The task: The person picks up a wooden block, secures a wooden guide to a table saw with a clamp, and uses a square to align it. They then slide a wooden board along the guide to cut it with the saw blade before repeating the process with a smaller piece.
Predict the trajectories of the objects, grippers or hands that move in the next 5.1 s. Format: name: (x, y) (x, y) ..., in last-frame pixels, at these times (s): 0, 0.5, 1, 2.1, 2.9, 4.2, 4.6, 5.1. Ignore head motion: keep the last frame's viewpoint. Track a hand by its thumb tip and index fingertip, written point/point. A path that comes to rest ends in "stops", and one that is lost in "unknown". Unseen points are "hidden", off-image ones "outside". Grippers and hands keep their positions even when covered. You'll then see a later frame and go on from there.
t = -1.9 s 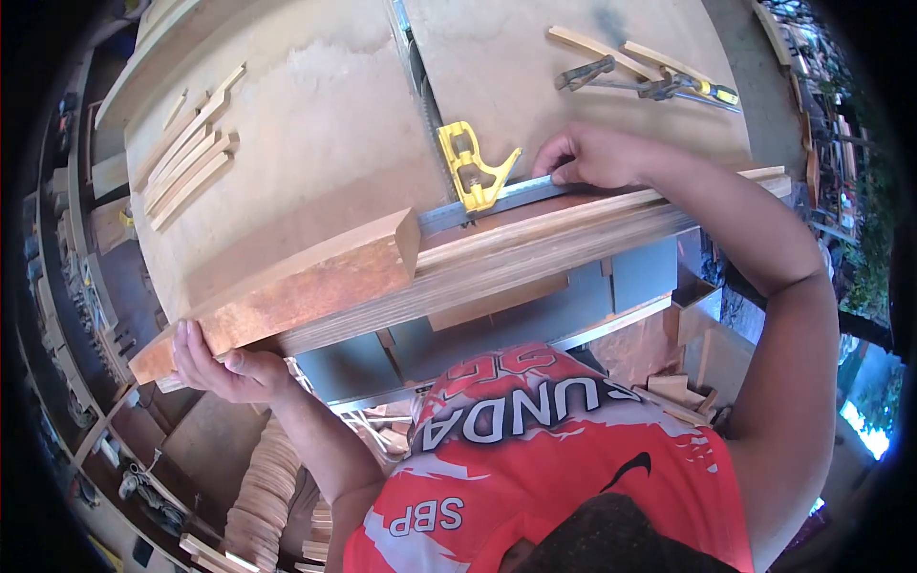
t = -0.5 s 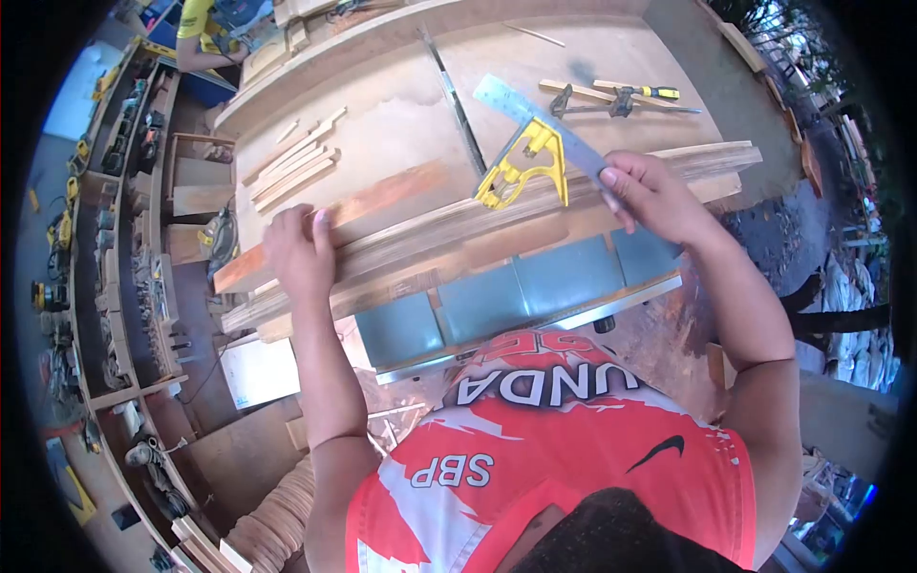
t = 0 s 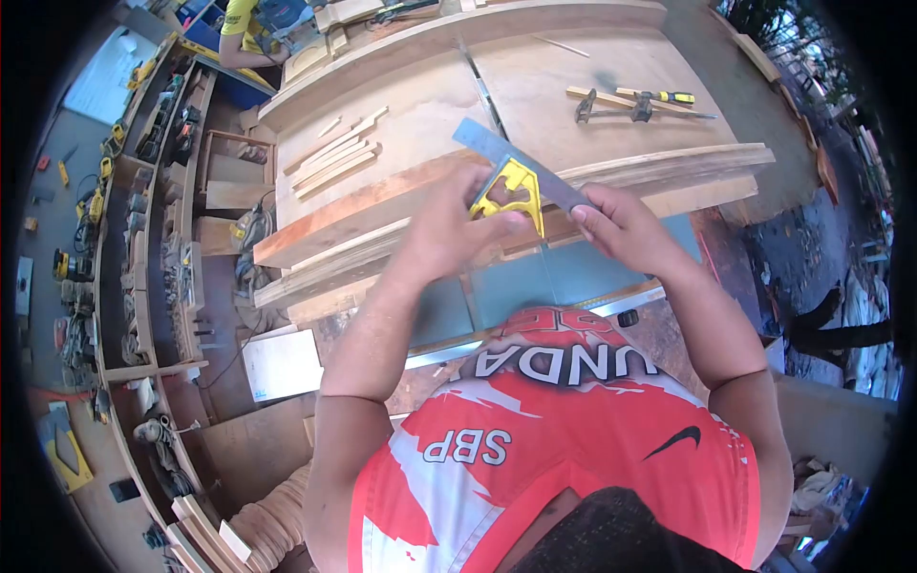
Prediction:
yellow combination square: (516, 180) (510, 214) (529, 267) (526, 275) (520, 278) (520, 261) (523, 247) (558, 121)
left hand: (508, 203)/(494, 183) (520, 230)/(504, 227) (539, 288)/(516, 274) (535, 295)/(524, 278) (530, 295)/(518, 280) (532, 282)/(516, 266) (535, 270)/(520, 256) (423, 164)/(408, 142)
right hand: (575, 207)/(593, 227) (562, 241)/(576, 259) (560, 289)/(565, 287) (552, 295)/(545, 299) (547, 293)/(553, 309) (540, 280)/(545, 290) (546, 266)/(545, 274) (590, 132)/(595, 133)

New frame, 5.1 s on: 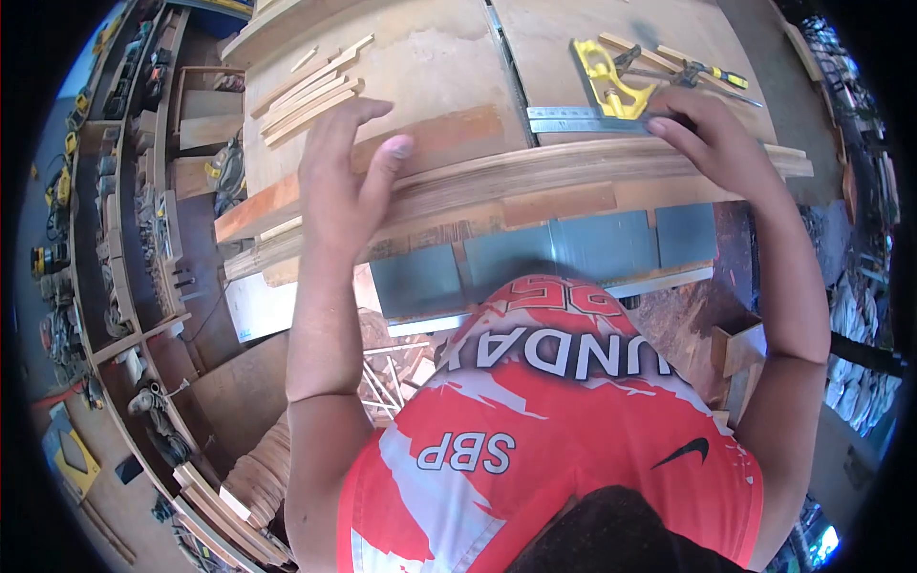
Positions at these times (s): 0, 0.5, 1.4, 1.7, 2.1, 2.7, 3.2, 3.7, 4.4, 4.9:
yellow combination square: (613, 103) (557, 137) (552, 146) (552, 146) (551, 145) (568, 138) (679, 127) (681, 112) stops
large reddish wooden block: (361, 160) (387, 181) (395, 189) (395, 191) (392, 194) (389, 191) (387, 181) (385, 163) (347, 159) (365, 159)
bar clamp with yellow-black handle: (688, 74) (688, 74) (688, 74) (688, 74) (688, 74) (688, 74) (688, 74) (688, 74) (692, 70) (676, 233)
left hand: (413, 144)/(391, 109) (396, 180)/(370, 137) (384, 184)/(370, 139) (388, 184)/(370, 139) (385, 186)/(371, 143) (382, 188)/(369, 144) (386, 174)/(375, 146) (382, 188)/(383, 147) (396, 100)/(375, 123) (392, 120)/(391, 115)
right hand: (650, 123)/(652, 120) (590, 138)/(583, 127) (585, 147)/(573, 141) (586, 148)/(574, 140) (588, 148)/(576, 139) (600, 132)/(593, 126) (699, 129)/(694, 122) (595, 31)/(601, 28) (714, 67)/(717, 60) (735, 273)/(738, 249)

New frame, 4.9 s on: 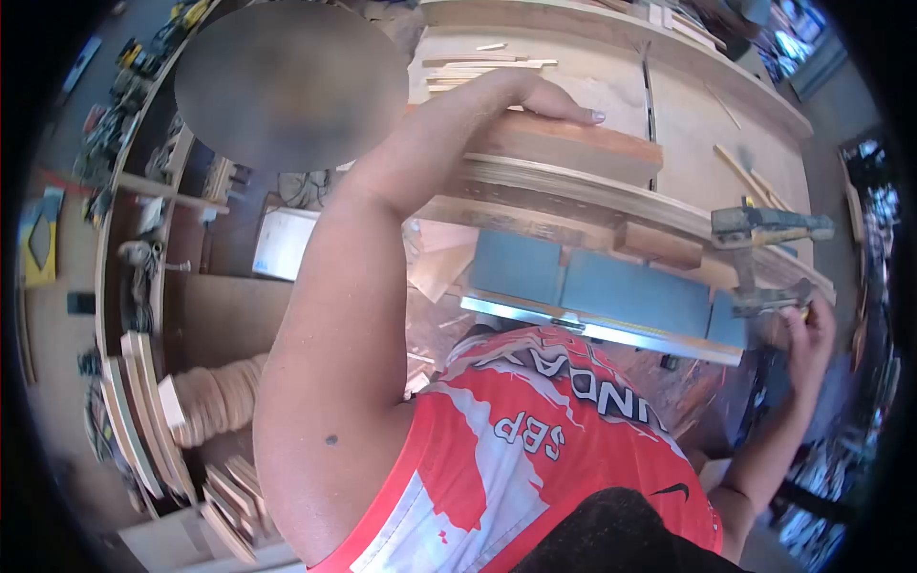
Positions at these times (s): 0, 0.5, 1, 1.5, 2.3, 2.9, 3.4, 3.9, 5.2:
bar clamp with yellow-black handle: (754, 272) (601, 330) (555, 382) (413, 275) (375, 201) (366, 210) (365, 200) (367, 200) (325, 196)
left hand: (601, 118)/(577, 120) (589, 115)/(574, 128) (565, 105)/(554, 94) (384, 263)/(410, 264) (346, 172)/(361, 178) (343, 180)/(356, 186) (346, 172)/(356, 181) (349, 173)/(357, 181) (300, 181)/(308, 188)
right hand: (788, 304)/(790, 289) (624, 381)/(634, 372) (573, 439)/(585, 429) (417, 301)/(419, 276) (372, 239)/(384, 229) (371, 240)/(380, 233) (362, 233)/(370, 233) (366, 235)/(378, 230) (308, 210)/(308, 193)

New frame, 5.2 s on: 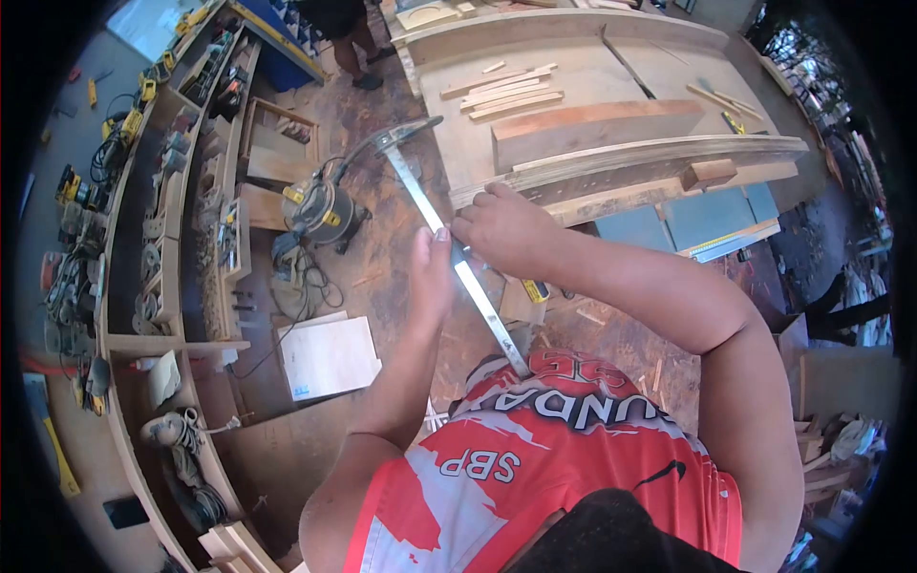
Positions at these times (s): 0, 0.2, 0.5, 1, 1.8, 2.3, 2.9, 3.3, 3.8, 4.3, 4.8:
bar clamp with yellow-black handle: (450, 244) (451, 235) (475, 229) (502, 215) (513, 220) stops
left hand: (441, 224)/(451, 231) (439, 205)/(447, 209) (468, 194)/(474, 195) (481, 184)/(479, 188) (484, 109)/(490, 110) (489, 118)/(496, 115) (495, 122)/(504, 120) stops
right hand: (477, 250)/(470, 230) (481, 234)/(467, 217) (500, 232)/(480, 209) (528, 224)/(512, 201) (535, 225)/(523, 200) (536, 228)/(532, 202) (530, 221)/(533, 198) (534, 232)/(561, 208) (568, 249)/(548, 251) (553, 245)/(548, 247) (544, 250)/(552, 241)

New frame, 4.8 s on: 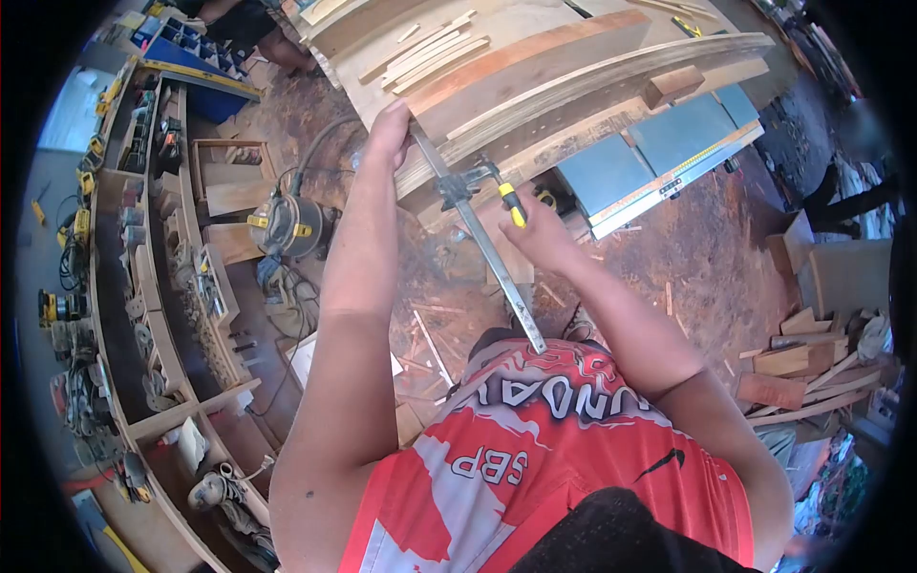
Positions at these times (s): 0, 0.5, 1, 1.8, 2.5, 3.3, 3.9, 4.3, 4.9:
bar clamp with yellow-black handle: (457, 189) (458, 189) (455, 191) (463, 195) (436, 153) stops
long thin wooden strip: (662, 6) (662, 6) (662, 6) (662, 6) (662, 6) (653, 2) outside (665, 25) (651, 65)
left hand: (415, 94)/(427, 91) (413, 96)/(426, 91) (418, 92)/(428, 88) (578, 24)/(541, 6) (622, 39)/(574, 24) (558, 6)/(541, 28) (552, 10)/(542, 30) stops
right hand: (504, 216)/(511, 203) (504, 213)/(517, 180) (502, 207)/(513, 174) (498, 226)/(502, 208) (691, 174)/(676, 166) (668, 7)/(660, 1) outside (671, 25)/(665, 22) (676, 51)/(673, 51)

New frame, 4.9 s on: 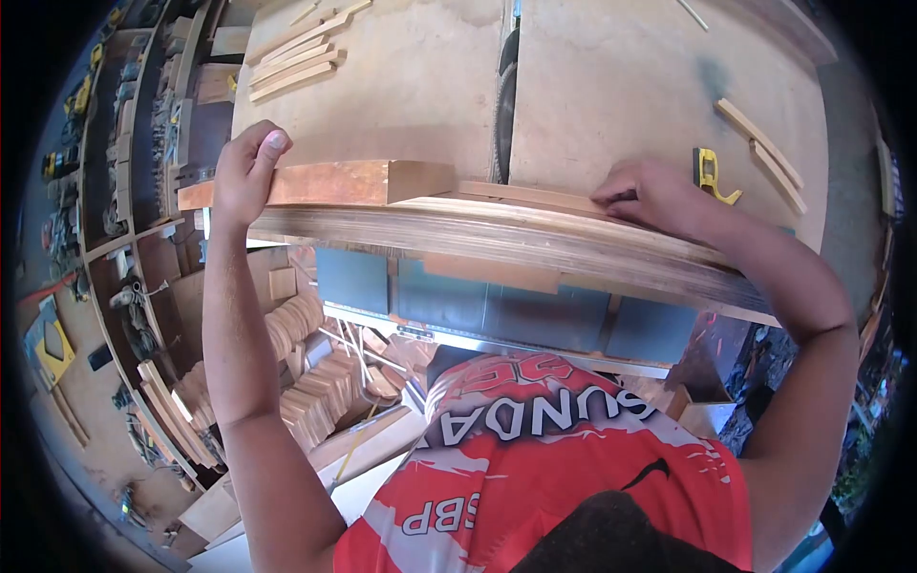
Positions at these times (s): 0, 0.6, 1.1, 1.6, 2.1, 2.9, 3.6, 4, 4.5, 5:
yellow combination square: (714, 188) (714, 188) (718, 202) (794, 70) (751, 48) stops
medium thin wooden strip: (762, 140) (762, 140) (762, 140) (762, 140) (762, 140) (673, 221) (688, 228) (688, 228) (668, 224) (652, 219)
short thin wooden strip: (779, 175) (779, 175) (779, 175) (779, 175) (779, 175) (694, 233) (697, 218) (647, 204) (627, 202) (621, 201)
right hand: (611, 207)/(608, 202) (653, 166)/(648, 152) (724, 221)/(717, 193) (782, 49)/(769, 11) (754, 68)/(759, 49) (705, 233)/(696, 221) (695, 206)/(692, 198) (664, 192)/(658, 173) (665, 207)/(657, 197) (657, 208)/(651, 192)

